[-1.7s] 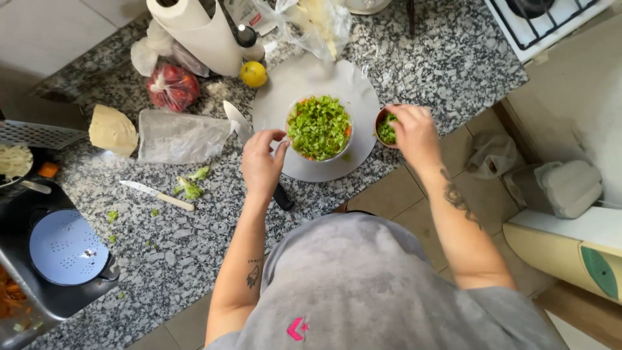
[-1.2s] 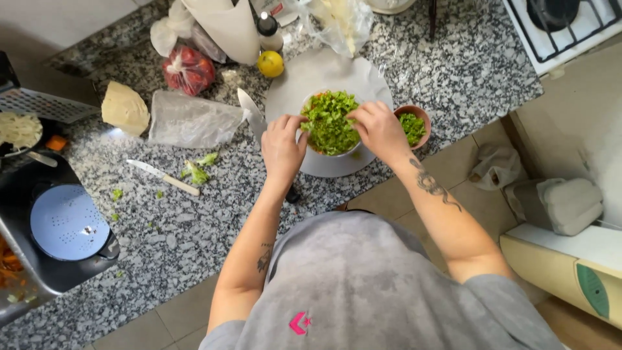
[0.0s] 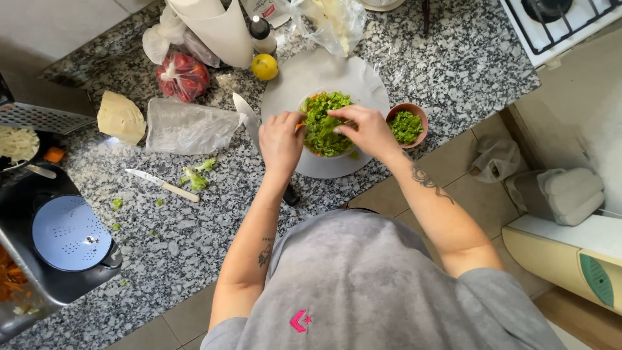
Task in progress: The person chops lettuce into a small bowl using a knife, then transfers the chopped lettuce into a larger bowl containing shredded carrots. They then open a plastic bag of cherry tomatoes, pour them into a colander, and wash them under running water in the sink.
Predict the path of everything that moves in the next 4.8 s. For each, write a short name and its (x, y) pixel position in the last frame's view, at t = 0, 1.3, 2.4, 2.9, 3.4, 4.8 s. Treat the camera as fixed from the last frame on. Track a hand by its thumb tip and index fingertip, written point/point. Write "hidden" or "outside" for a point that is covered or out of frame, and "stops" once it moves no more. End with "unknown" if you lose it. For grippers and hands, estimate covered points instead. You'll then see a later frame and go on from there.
small terracotta bowl of chopped lettuce: (406, 125) (406, 125) (406, 125) (415, 128) (386, 168) (69, 165)
left hand: (306, 128)/(304, 119) (288, 116)/(292, 118) (275, 147)/(272, 141) (354, 156)/(358, 154) (375, 184)/(371, 175) (26, 187)/(15, 181)
right hand: (337, 129)/(330, 114) (372, 118)/(365, 104) (455, 110)/(463, 100) (430, 136)/(432, 127) (405, 170)/(405, 156) (157, 242)/(164, 227)

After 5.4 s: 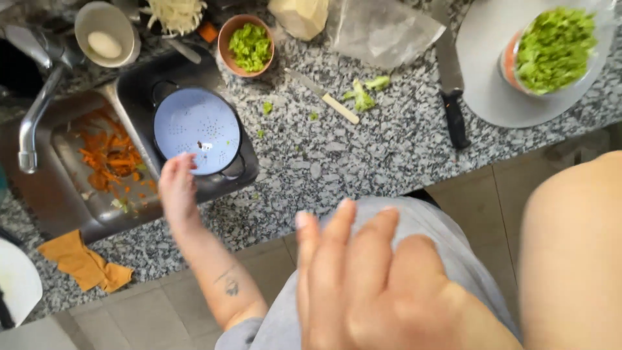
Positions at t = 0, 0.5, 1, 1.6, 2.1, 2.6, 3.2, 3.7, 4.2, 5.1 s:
clear plastic lid: hidden hidden hidden hidden outside (568, 52) (545, 55) (524, 58) (532, 53) (545, 51)
left hand: (175, 163)/(188, 164) (183, 157)/(180, 131) (167, 183)/(148, 173) (389, 155)/(358, 142) (532, 158)/(491, 143) (609, 59)/(590, 54) (574, 81)/(610, 18) (560, 78)/(562, 35) (559, 75)/(564, 37) outside
right hand: (311, 224)/(320, 214) (321, 183)/(291, 176) (408, 140)/(408, 130) outside outside outside (607, 68)/(611, 25) (567, 78)/(573, 33) (572, 80)/(579, 31) outside

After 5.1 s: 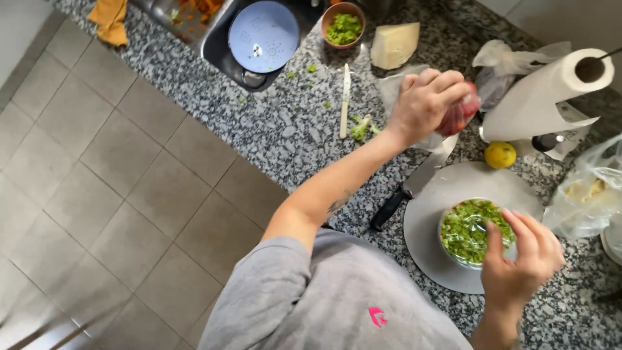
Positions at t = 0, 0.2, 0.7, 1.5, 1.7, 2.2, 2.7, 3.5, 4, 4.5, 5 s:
plastic bag of cherry tomatoes: (457, 110) (395, 151) (277, 121) (264, 91) (265, 88) (264, 86) (271, 92) (267, 80) (265, 43) (240, 37) (238, 35)
handful of cherry tomatoes: hidden hidden hidden hidden hidden hidden hidden hidden hidden (271, 28) (263, 44)
left hand: (447, 96)/(467, 92) (399, 132)/(405, 128) (276, 103)/(277, 106) (253, 84)/(256, 68) (252, 76)/(256, 66) (246, 73)/(247, 68) (245, 72)/(245, 68) (249, 76)/(261, 55) (241, 47)/(256, 32) (234, 35)/(240, 25) (244, 57)/(244, 39)
right hand: (490, 218)/(505, 213) (410, 175)/(415, 163) (279, 107)/(276, 102) (261, 93)/(264, 88) (262, 88)/(265, 88) (273, 83)/(269, 70) (290, 98)/(293, 99) (252, 95)/(284, 79) (262, 34)/(265, 32) (228, 21)/(244, 30) (219, 21)/(234, 13)

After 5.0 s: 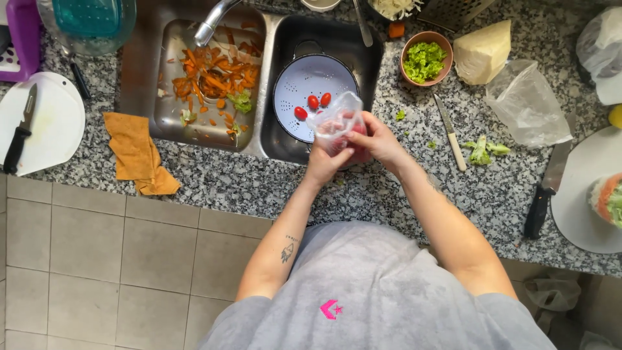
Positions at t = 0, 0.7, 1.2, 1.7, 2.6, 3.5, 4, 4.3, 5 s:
plastic bag of cherry tomatoes: (341, 129) (478, 147) (564, 33) (557, 34) stops
handful of cherry tomatoes: (313, 105) (313, 105) (313, 105) (313, 105) (302, 75) (299, 93) (300, 74) (322, 86) (284, 87)
chrome faucet spout: (217, 15) (217, 15) (300, 6) (292, 14) stops
left hand: (365, 152)/(346, 129) (359, 104)/(364, 84) (305, 29)/(295, 47) outside (311, 52)/(304, 40) (276, 67)/(295, 67) (300, 60)/(307, 70) (320, 41)/(318, 56) (280, 53)/(288, 53)
right hand: (344, 137)/(345, 116) (516, 146)/(513, 134) (603, 32)/(597, 20) (326, 110)/(318, 91) (296, 69)/(301, 67) (284, 72)/(288, 61) (292, 58)/(295, 44) (338, 46)/(327, 69) (289, 48)/(283, 68)

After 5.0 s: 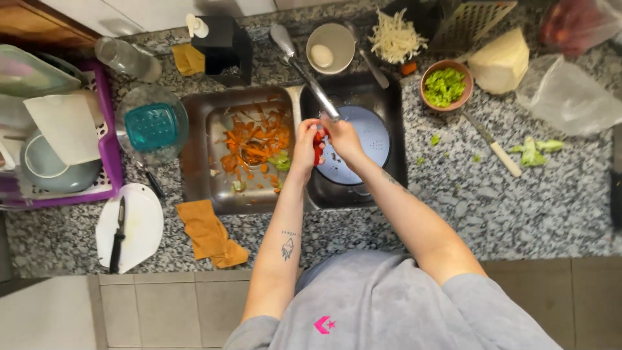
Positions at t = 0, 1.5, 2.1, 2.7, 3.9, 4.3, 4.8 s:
handful of cherry tomatoes: (319, 146) (349, 138) (345, 138) (354, 140) (352, 140) (327, 130) (332, 126)
left hand: (313, 125)/(319, 122) (332, 126)/(334, 118) (336, 122)/(344, 124) (326, 116)/(338, 128) (323, 121)/(336, 119) (308, 118)/(314, 118) (297, 103)/(287, 83)
right hand: (321, 120)/(319, 137) (354, 121)/(348, 122) (341, 127)/(336, 130) (354, 127)/(348, 124) (357, 121)/(344, 135) (333, 116)/(330, 122) (320, 137)/(329, 117)

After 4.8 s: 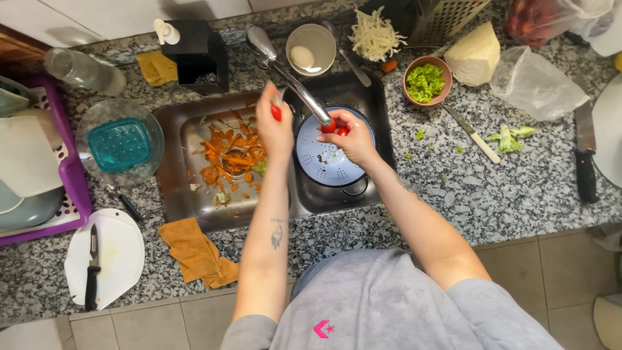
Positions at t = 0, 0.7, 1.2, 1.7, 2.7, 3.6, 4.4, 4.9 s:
handful of cherry tomatoes: (321, 125) (323, 166) (271, 199) (298, 200) (416, 194) (339, 231) (281, 266) (259, 275)
lettuce stem scraps: (511, 137) (511, 137) (511, 137) (511, 137) (519, 138) (476, 160) (384, 223) (236, 215)
left hand: (286, 105)/(274, 85) (324, 164)/(319, 155) (286, 203)/(279, 194) (303, 209)/(295, 211) (406, 176)/(414, 173) (322, 220)/(335, 213) (263, 253)/(278, 245) (240, 266)/(256, 256)
right hand: (314, 138)/(322, 117) (332, 179)/(332, 163) (353, 197)/(348, 188) (411, 202)/(407, 200) (525, 143)/(544, 127) (476, 164)/(483, 150) (367, 223)/(369, 215) (255, 227)/(243, 199)

